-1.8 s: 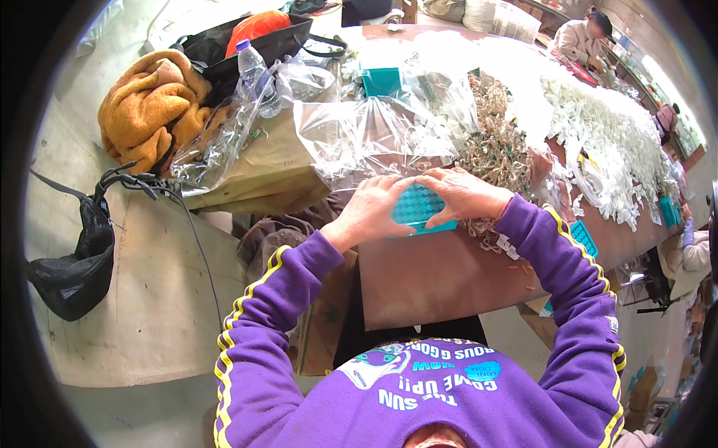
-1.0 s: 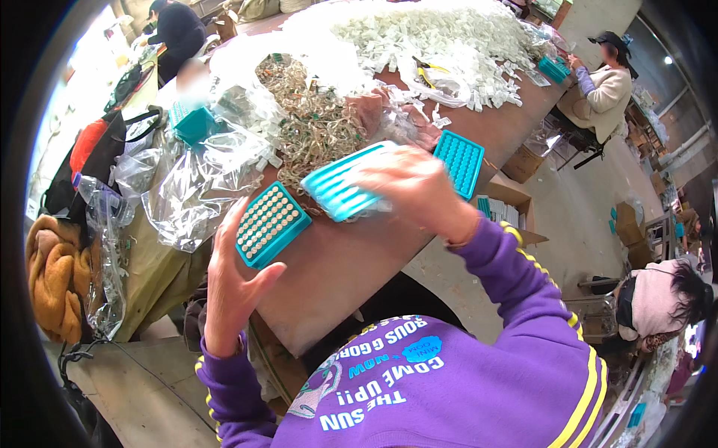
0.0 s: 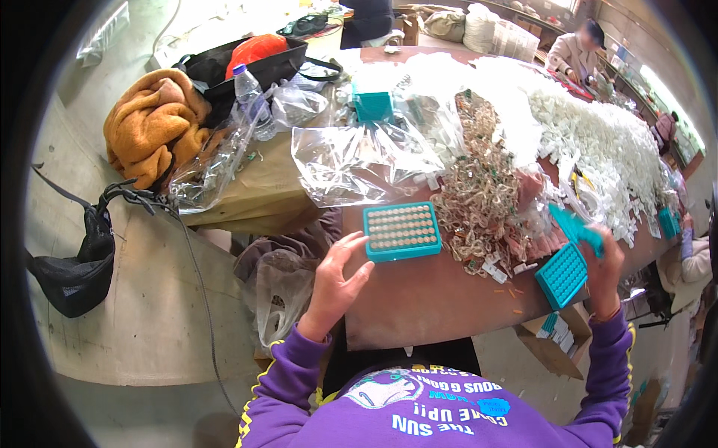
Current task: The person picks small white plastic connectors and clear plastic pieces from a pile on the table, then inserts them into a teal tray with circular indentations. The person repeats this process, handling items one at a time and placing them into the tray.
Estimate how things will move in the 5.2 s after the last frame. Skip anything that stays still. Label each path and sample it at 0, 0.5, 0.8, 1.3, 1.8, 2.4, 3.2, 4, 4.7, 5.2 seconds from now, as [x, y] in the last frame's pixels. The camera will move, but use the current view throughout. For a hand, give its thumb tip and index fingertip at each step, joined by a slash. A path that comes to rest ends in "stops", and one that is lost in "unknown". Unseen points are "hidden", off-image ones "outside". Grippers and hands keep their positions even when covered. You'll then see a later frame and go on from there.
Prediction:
empty teal tray: [576, 228] [400, 68] [378, 82] [371, 84] stops
clear plastic bag: [361, 160] [361, 160] [361, 160] [361, 160] [361, 160] [361, 152] [376, 133] [359, 124] [375, 132] [372, 128]
left hand: [370, 267]/[366, 238] [380, 306]/[383, 298] [382, 308]/[386, 300] [383, 308]/[385, 300] [352, 275]/[354, 262] [366, 157]/[368, 148] [378, 135]/[378, 126] [380, 143]/[379, 133] [380, 138]/[386, 125] [386, 132]/[385, 132]
right hand: [583, 242]/[586, 226] [405, 63]/[415, 53] [381, 74]/[392, 66] [369, 88]/[368, 86] [369, 66]/[369, 62] [374, 164]/[367, 153] [368, 131]/[370, 130] [377, 129]/[373, 123] [409, 188]/[404, 183] [388, 173]/[380, 166]

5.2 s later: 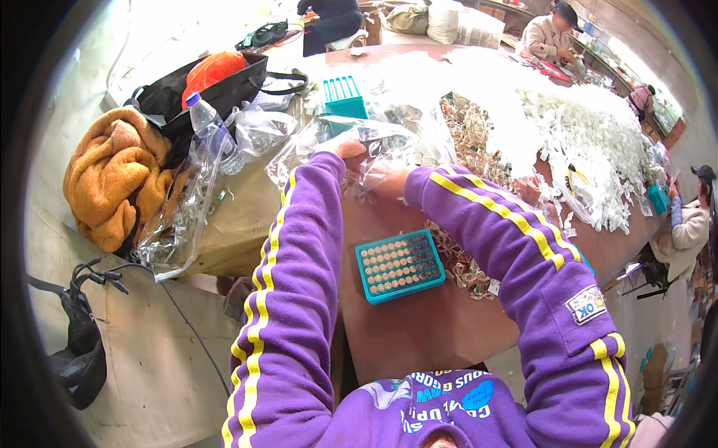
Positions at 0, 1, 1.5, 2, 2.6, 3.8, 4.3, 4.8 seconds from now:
clear plastic bag: [348, 143] [322, 173] [336, 188] stops
coiled light wire with small circuit board: hidden hidden hidden hidden [466, 313] [483, 321] [472, 322] [480, 323]
left hand: [365, 146]/[363, 146] [380, 177]/[381, 168] [375, 222]/[382, 203] [369, 279]/[371, 254] [459, 317]/[463, 302] [442, 315]/[444, 307] [444, 318]/[443, 311] [444, 322]/[444, 315]
right hand: [373, 193]/[363, 186] [459, 260]/[454, 260] [518, 264]/[513, 258] [533, 170]/[531, 168] [465, 319]/[458, 305] [486, 317]/[488, 297] [477, 327]/[479, 315] [480, 328]/[478, 323]

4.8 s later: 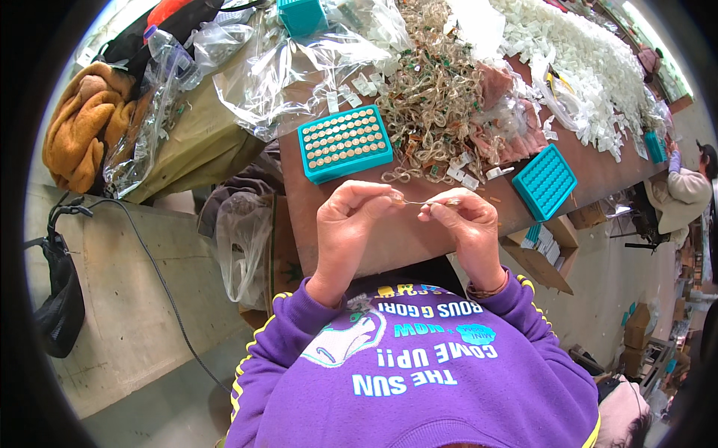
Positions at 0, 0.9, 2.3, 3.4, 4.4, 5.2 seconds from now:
coiled light wire with small circuit board: [431, 205] [421, 232] [420, 195] stops
translucent white plastic bag: [475, 22] [475, 22] [465, 25] outside outside outside
left hand: [385, 197]/[386, 190] [398, 221]/[401, 212] [380, 201]/[388, 172] [448, 29]/[444, 26] [473, 26]/[443, 12] [491, 46]/[473, 18]
right hand: [431, 210]/[429, 204] [419, 230]/[413, 227] [484, 19]/[476, 16] [467, 25]/[458, 28] [487, 11]/[504, 16] [476, 15]/[475, 16]

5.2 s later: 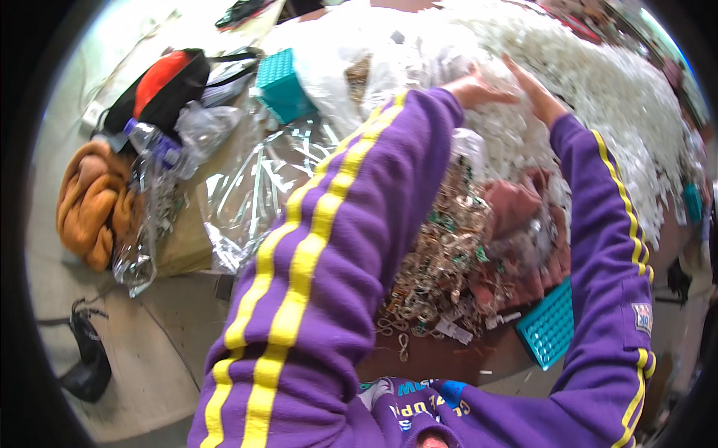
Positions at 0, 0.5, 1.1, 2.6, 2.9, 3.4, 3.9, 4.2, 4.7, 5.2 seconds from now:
clear plastic bag: [260, 190] [260, 190] [260, 190] [251, 188] [276, 184] [296, 158] [282, 148] [294, 149] [294, 179] [286, 181]
handful of white plastic casings: [496, 87] [522, 43] [406, 104] [396, 152] [408, 160] [403, 165] [416, 147] stops
left hand: [518, 116]/[498, 72] [542, 58]/[509, 5] [430, 165]/[357, 78] [300, 202]/[310, 168] [273, 189]/[278, 168] [276, 131]/[291, 115] [259, 105]/[274, 91] [257, 111]/[271, 95] [276, 181]/[257, 120] [367, 343]/[371, 335]
right hand: [500, 70]/[500, 68] [532, 41]/[523, 4] [409, 84]/[421, 67] [343, 181]/[348, 162] [377, 187]/[377, 170] [349, 225]/[356, 199] [303, 186]/[307, 170] [291, 194]/[294, 184] [433, 295]/[426, 263] [437, 347]/[433, 338]

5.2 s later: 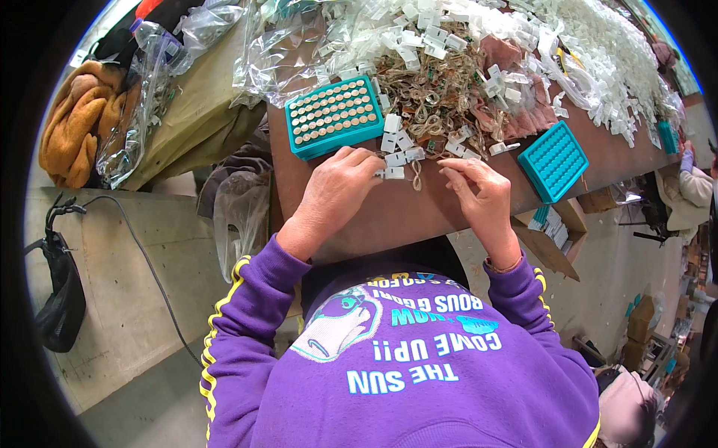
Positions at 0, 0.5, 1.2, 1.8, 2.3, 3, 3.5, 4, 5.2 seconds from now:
coiled light wire with small circuit board: [417, 176] [382, 176] [372, 200] [393, 220] [384, 212] [382, 225] [386, 257] [377, 222] [358, 226]
small white hinged plastic casing: [389, 172] [344, 164] [321, 196] [326, 199] [333, 201] [338, 189] [353, 196] [340, 180] [337, 176]
left hand: [375, 181]/[380, 166] [347, 174]/[337, 145] [350, 198]/[357, 182] [359, 199]/[361, 188] [343, 192]/[349, 174] [347, 205]/[333, 194] [357, 218]/[345, 208] [348, 195]/[336, 192] [327, 183]/[332, 184]
right hand: [449, 171]/[444, 160] [405, 187]/[396, 177] [372, 186]/[366, 196] [373, 192]/[367, 199] [373, 192]/[376, 185] [357, 200]/[354, 199] [356, 207]/[367, 205] [365, 207]/[365, 201] [361, 205]/[360, 201]

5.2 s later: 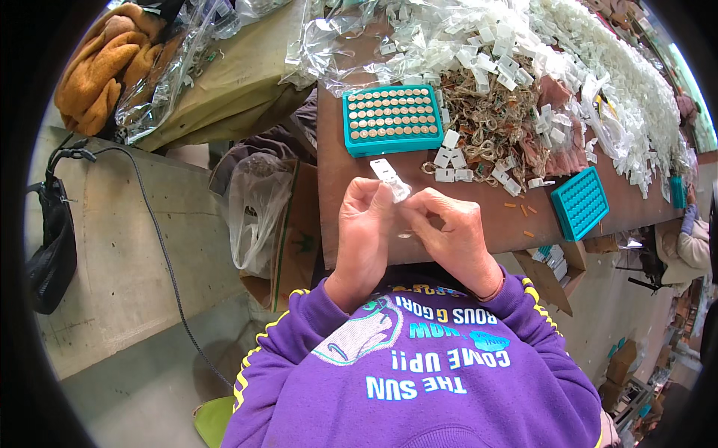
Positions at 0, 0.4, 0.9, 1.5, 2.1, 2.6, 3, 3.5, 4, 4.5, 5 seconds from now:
coiled light wire with small circuit board: [404, 234] [402, 223] [408, 209] [409, 206] [409, 210] [407, 215] [411, 212] [412, 210] [410, 211] [406, 217] [410, 224]
small white hinged plastic casing: [392, 180] [386, 165] [401, 157] [404, 155] [411, 160] [414, 163] [409, 158] [410, 157] [416, 163] [410, 161] [422, 171]
button cell batteries: hidden hidden [428, 127] [426, 93] [415, 163] [413, 167] [411, 169] [413, 168] [419, 176] [414, 177] [423, 186]
button cell battery: hidden hidden hidden hidden hidden hidden [425, 103] [427, 104] [419, 162] [411, 167] [422, 178]
left hand: [379, 185]/[382, 187] [374, 170]/[382, 167] [390, 161]/[395, 158] [393, 164]/[398, 160] [401, 167]/[406, 162] [401, 168]/[408, 165] [396, 163]/[402, 163] [397, 160]/[404, 159] [405, 166]/[408, 164] [400, 166]/[403, 165] [407, 172]/[419, 167]
right hand: [408, 214]/[408, 209] [450, 144]/[453, 136] [438, 127]/[441, 120] [437, 94]/[434, 90] [422, 166]/[420, 161] [425, 166]/[418, 157] [443, 140]/[439, 122] [432, 105]/[434, 102] [429, 167]/[427, 157] [428, 185]/[418, 165] [428, 161]/[419, 149]

